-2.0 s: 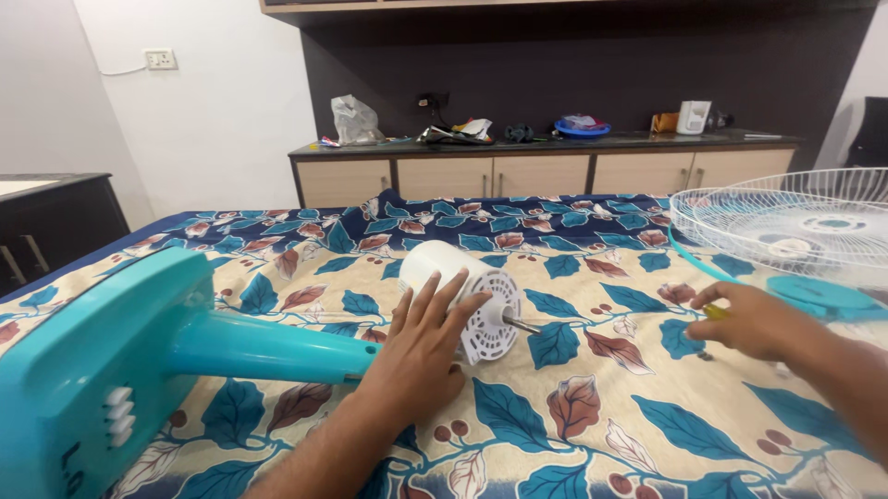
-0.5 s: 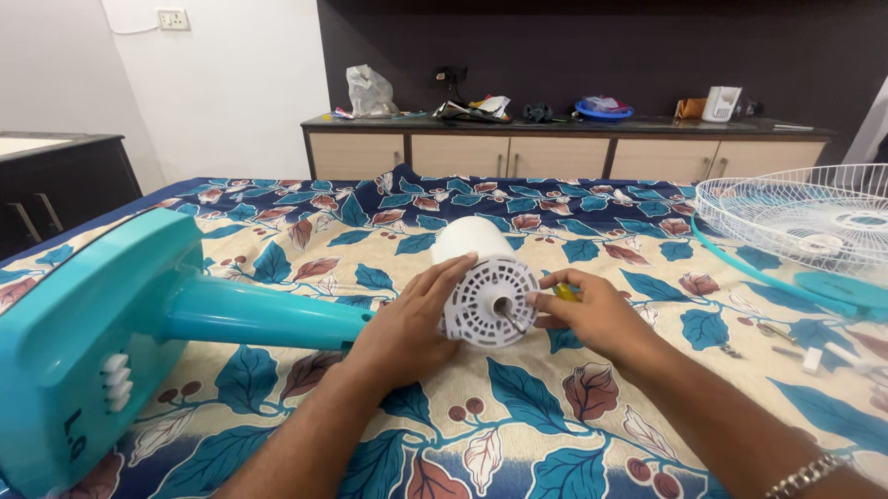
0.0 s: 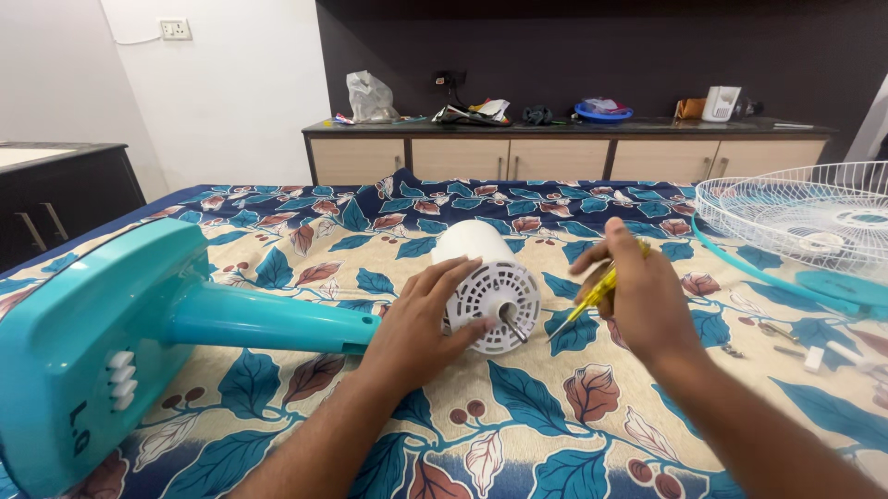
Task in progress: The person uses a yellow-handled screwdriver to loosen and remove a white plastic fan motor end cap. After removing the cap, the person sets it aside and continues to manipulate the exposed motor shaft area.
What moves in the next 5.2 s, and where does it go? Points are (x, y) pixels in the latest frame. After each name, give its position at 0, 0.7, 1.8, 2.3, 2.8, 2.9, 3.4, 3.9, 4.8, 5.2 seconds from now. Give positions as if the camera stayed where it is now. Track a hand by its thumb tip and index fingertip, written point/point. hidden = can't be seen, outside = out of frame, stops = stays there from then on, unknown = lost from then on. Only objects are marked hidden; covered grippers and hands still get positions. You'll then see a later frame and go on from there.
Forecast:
yellow-handled screwdriver: (598, 291) (544, 326) (549, 320) (549, 310) (527, 310) hidden hidden hidden (531, 284) (520, 281)
left hand: (493, 327)/(474, 262) (500, 305)/(496, 262) (494, 300)/(504, 288) (487, 294)/(497, 287) (487, 298)/(494, 288) (490, 294)/(494, 285) (488, 299)/(490, 281) (489, 299)/(491, 285) (483, 293)/(488, 282) (483, 291)/(487, 278)
right hand: (617, 227)/(577, 274) (517, 329)/(524, 306) (514, 323)/(513, 301) (534, 321)/(548, 314) (531, 325)/(521, 301) (524, 334)/(510, 299) (520, 350)/(511, 297) (518, 356)/(500, 325) (514, 292)/(510, 289) (512, 295)/(500, 289)

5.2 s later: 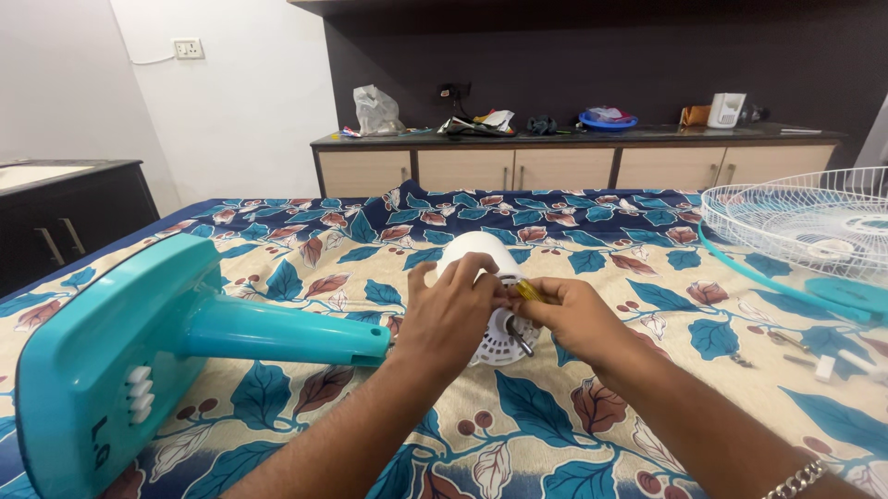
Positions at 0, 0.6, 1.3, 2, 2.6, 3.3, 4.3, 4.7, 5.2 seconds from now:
yellow-handled screwdriver: (526, 291) (519, 287) (542, 295) (573, 297) (567, 288) (574, 302) (541, 325) (535, 320) (543, 302)
white perforated motor end cap: (502, 323) (493, 319) (502, 327) (512, 324) (518, 328) (516, 335) (504, 339) (505, 337) (506, 325)
left hand: (489, 300)/(493, 288) (475, 284)/(467, 265) (488, 308)/(494, 281) (489, 297)/(489, 272) (486, 310)/(485, 282) (505, 329)/(501, 311) (502, 332)/(494, 319) (503, 335)/(506, 321) (495, 317)/(493, 296)
right hand: (518, 305)/(506, 298) (494, 299)/(498, 299) (514, 310)/(512, 308) (537, 298)/(541, 313) (537, 295)/(538, 300) (541, 311)/(550, 316) (507, 338)/(527, 329) (509, 340)/(528, 317) (523, 324)/(538, 315)

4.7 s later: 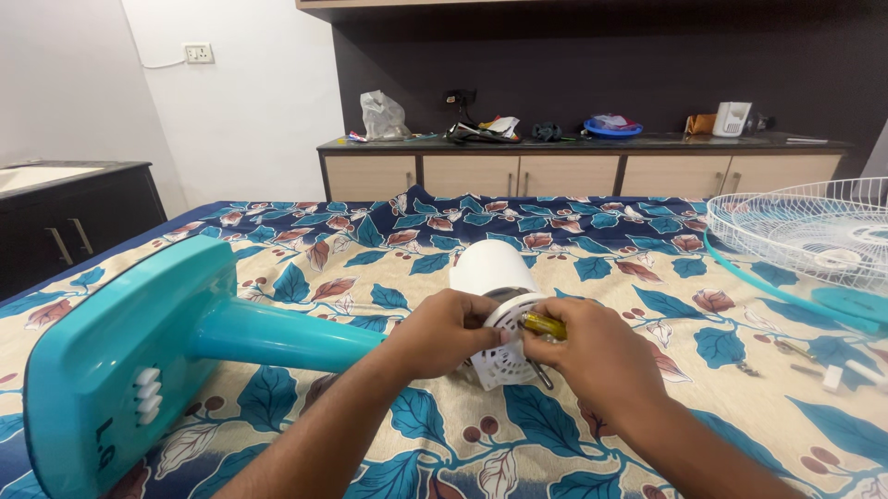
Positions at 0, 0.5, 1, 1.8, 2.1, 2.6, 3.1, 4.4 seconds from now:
yellow-handled screwdriver: (541, 324) (549, 306) (739, 322) (717, 326) (582, 291) (581, 309) (578, 330) (740, 246)
white perforated motor end cap: (511, 341) (514, 329) (520, 318) (516, 320) (512, 320) (517, 318) (520, 323) (663, 254)
teal fan base and stand: (168, 335) (168, 335) (168, 335) (168, 335) (168, 335) (180, 325) (189, 324) (188, 326)
left hand: (509, 339)/(511, 326) (501, 321)/(499, 300) (501, 311)/(497, 287) (507, 299)/(498, 288) (502, 309)/(497, 283) (443, 323)/(444, 276) (464, 347)/(445, 291) (458, 348)/(445, 301)
right hand: (515, 344)/(534, 321) (529, 328)/(544, 319) (714, 343)/(736, 335) (681, 342)/(702, 320) (549, 306)/(561, 296) (548, 329)/(556, 314) (545, 334)/(536, 322) (705, 261)/(715, 287)

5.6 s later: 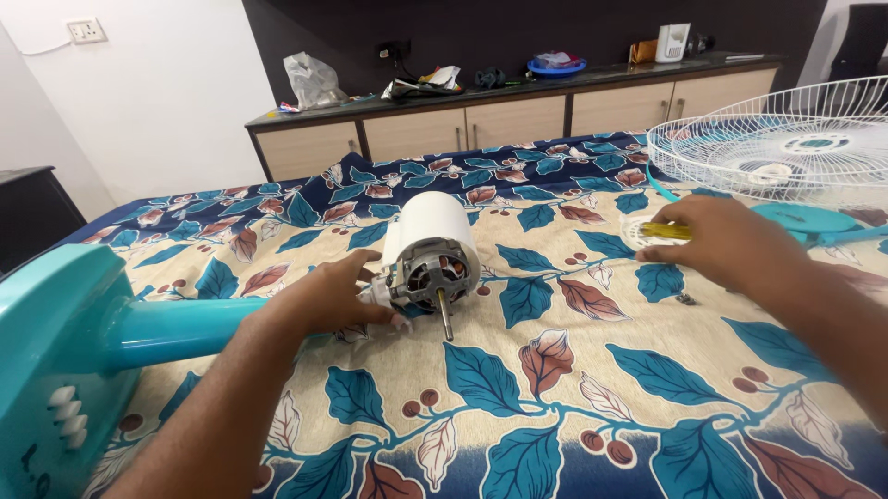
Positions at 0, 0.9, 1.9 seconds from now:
yellow-handled screwdriver: (666, 231) (503, 268) (477, 242)
white perforated motor end cap: (640, 233) (660, 233) (660, 233)
fan motor with white housing: (433, 247) (408, 247) (404, 249)
teal fan base and stand: (80, 348) (97, 328) (167, 273)
left hand: (396, 326)/(375, 255) (321, 347)/(292, 298) (404, 253)/(371, 230)
right hand: (637, 262)/(663, 224) (453, 210)/(460, 258) (441, 256)/(465, 216)

